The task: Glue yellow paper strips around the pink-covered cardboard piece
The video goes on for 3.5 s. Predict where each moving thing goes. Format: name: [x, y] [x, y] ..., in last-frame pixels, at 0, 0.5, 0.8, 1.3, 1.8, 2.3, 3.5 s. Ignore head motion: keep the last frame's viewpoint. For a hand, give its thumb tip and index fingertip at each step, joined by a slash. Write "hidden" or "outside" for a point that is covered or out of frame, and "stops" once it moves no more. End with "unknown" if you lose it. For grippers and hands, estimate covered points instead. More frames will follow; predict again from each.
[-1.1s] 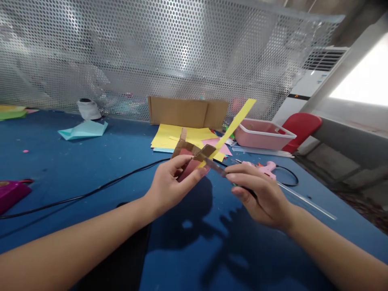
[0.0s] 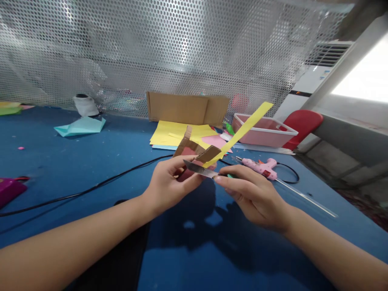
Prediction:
pink-covered cardboard piece with yellow strip: [195, 158] [198, 159] [199, 161] stops
black and teal scissors: [217, 175] [225, 171] hidden [228, 179] [225, 178] [222, 178] [221, 179]
left hand: [206, 175]/[206, 164] [206, 157]/[190, 153] [202, 155]/[197, 152] [201, 156]/[204, 157] [203, 156]/[207, 154] [203, 154]/[207, 151] [200, 152]/[206, 152]
right hand: [231, 187]/[213, 181] [229, 186]/[218, 167] stops

